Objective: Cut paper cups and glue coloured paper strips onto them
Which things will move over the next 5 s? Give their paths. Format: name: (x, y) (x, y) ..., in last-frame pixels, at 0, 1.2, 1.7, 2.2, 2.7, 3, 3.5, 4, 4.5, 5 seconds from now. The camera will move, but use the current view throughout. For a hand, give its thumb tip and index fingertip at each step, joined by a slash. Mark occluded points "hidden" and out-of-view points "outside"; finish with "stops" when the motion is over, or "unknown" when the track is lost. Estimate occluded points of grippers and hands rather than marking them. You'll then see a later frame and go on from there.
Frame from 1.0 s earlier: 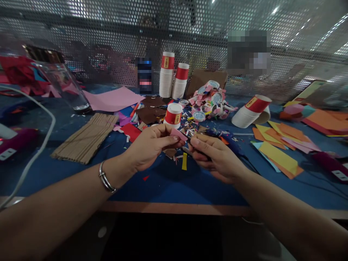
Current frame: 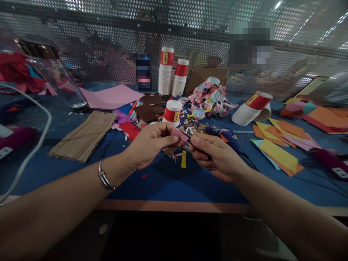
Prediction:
small pink paper piece: (180, 135) (180, 138) (180, 138) (181, 139) (182, 137) (181, 134) (184, 143) (186, 135) (186, 132) (177, 126)
small dark scissors: (190, 140) (189, 141) (189, 142) (190, 142) (191, 142) (193, 138) (197, 135) (201, 132) (202, 129) (196, 133)
left hand: (185, 140)/(180, 137) (185, 143)/(181, 141) (185, 142)/(181, 141) (186, 144)/(182, 142) (184, 141)/(183, 141) (183, 138)/(184, 137) (183, 148)/(185, 141) (187, 137)/(178, 122) (184, 137)/(181, 133) (176, 129)/(182, 120)
right hand: (189, 137)/(193, 150) (187, 139)/(191, 152) (187, 138)/(192, 152) (187, 139)/(192, 152) (187, 137)/(193, 150) (191, 132)/(193, 147) (184, 143)/(189, 140) (188, 138)/(194, 140) (191, 137)/(197, 140) (187, 139)/(189, 145)

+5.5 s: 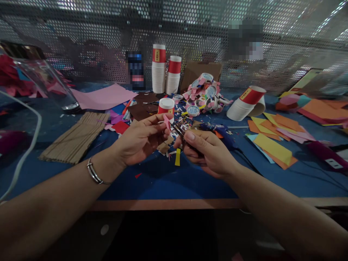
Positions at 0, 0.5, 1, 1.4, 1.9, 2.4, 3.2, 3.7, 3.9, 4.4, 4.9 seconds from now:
small pink paper piece: (166, 123) (166, 121) (174, 127) (174, 126) (175, 128) (176, 130) (165, 122) (165, 122) (165, 122) (166, 121) (171, 126)
left hand: (167, 126)/(172, 116) (167, 123)/(167, 116) (173, 124)/(163, 113) (173, 125)/(160, 120) (174, 130)/(159, 126) (171, 132)/(159, 132) (164, 125)/(150, 119) (164, 126)/(151, 119) (164, 125)/(151, 118) (163, 124)/(150, 119) (172, 125)/(151, 122)

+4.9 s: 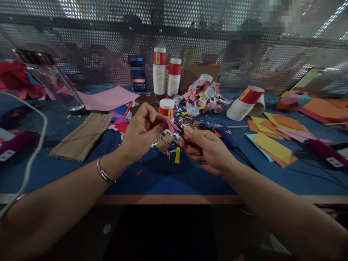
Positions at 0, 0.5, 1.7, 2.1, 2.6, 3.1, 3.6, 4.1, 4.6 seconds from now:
small pink paper piece: (171, 125) (172, 127) (174, 131) (173, 128) (166, 122) (165, 122) (167, 123) (165, 127) (163, 127)
small dark scissors: (183, 134) (183, 134) (182, 136) (183, 133) (182, 133) (182, 134) (182, 135) (182, 135) (191, 129)
left hand: (171, 124)/(152, 121) (170, 125)/(151, 125) (169, 129)/(154, 133) (170, 127)/(152, 127) (166, 125)/(149, 122) stops

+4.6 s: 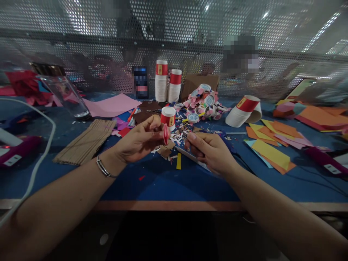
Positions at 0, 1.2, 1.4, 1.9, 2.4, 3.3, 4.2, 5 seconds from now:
small pink paper piece: (166, 134) (171, 145) (173, 147) (175, 144) (178, 145) (172, 140) (171, 138) (176, 143)
small dark scissors: (191, 136) hidden hidden hidden hidden (202, 148) (194, 143) (186, 146)
left hand: (169, 134)/(152, 130) (174, 144)/(170, 127) (176, 146)/(172, 130) (176, 145)/(170, 133) (178, 148)/(172, 138) (174, 144)/(178, 133) (172, 143)/(177, 132) (178, 149)/(182, 141)
right hand: (186, 131)/(186, 149) (179, 150)/(171, 150) (179, 151)/(174, 152) (178, 151)/(177, 145) (180, 142)/(184, 143) (206, 155)/(207, 156) (194, 145)/(194, 146) (182, 145)/(185, 152)

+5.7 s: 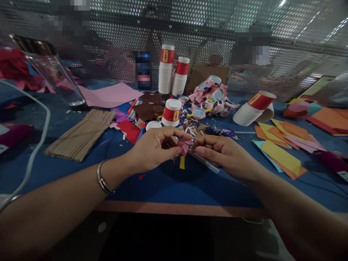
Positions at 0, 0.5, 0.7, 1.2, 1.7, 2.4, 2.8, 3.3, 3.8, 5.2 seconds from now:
left hand: (187, 152)/(190, 140) (189, 156)/(183, 132) (190, 148)/(183, 142) (190, 150)/(183, 152) (189, 150)/(185, 152) (191, 149)/(180, 145) (195, 152)/(176, 137) (193, 151)/(181, 144) (192, 151)/(180, 143) (188, 154)/(176, 140)
right hand: (192, 148)/(192, 154) (192, 149)/(193, 155) (193, 147)/(194, 153) (189, 153)/(190, 155) (189, 151)/(190, 157) (191, 151)/(191, 156) (192, 152)/(192, 157) (190, 153)/(192, 157) (190, 152)/(192, 158) (188, 157)/(190, 161)

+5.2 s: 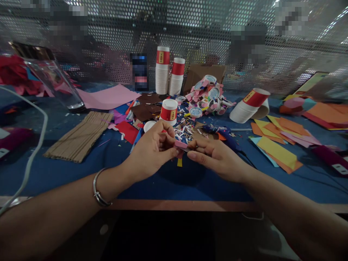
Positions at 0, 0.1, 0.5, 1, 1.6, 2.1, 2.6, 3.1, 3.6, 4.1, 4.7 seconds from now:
left hand: (184, 152)/(172, 139) (185, 152)/(172, 139) (187, 154)/(171, 139) (189, 155)/(169, 140) (189, 155)/(169, 141) (188, 153)/(168, 140) (190, 157)/(166, 142) (189, 159)/(168, 142) (189, 158)/(167, 142) (183, 158)/(167, 143) (186, 159)/(166, 144)

